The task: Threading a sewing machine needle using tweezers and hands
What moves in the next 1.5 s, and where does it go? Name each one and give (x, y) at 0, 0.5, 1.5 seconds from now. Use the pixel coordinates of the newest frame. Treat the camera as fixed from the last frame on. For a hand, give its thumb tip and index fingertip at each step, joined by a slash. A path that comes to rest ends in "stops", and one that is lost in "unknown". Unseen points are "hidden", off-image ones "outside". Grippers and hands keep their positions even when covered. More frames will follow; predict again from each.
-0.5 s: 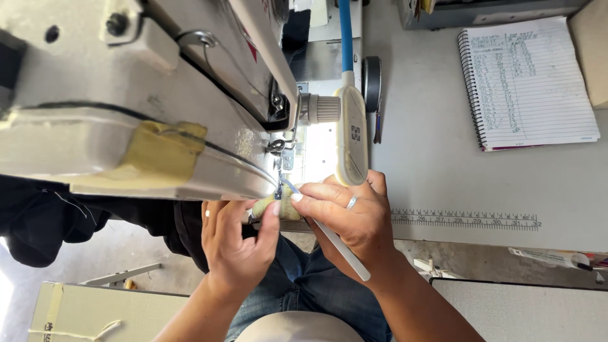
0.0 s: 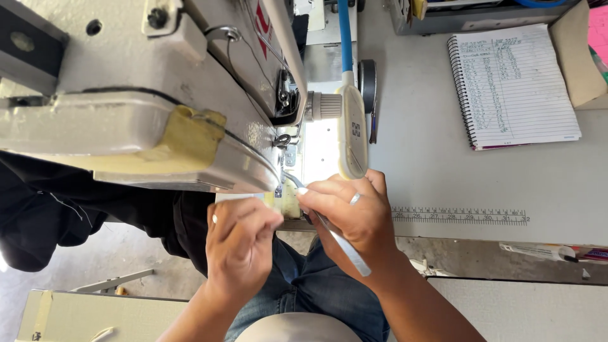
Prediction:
metal tweezers: (329, 226) (325, 222) (478, 170)
left hand: (271, 214)/(275, 215) (272, 199)/(255, 192) (269, 284)/(272, 288)
right hand: (308, 203)/(300, 200) (301, 196)/(296, 199) (419, 152)/(431, 141)

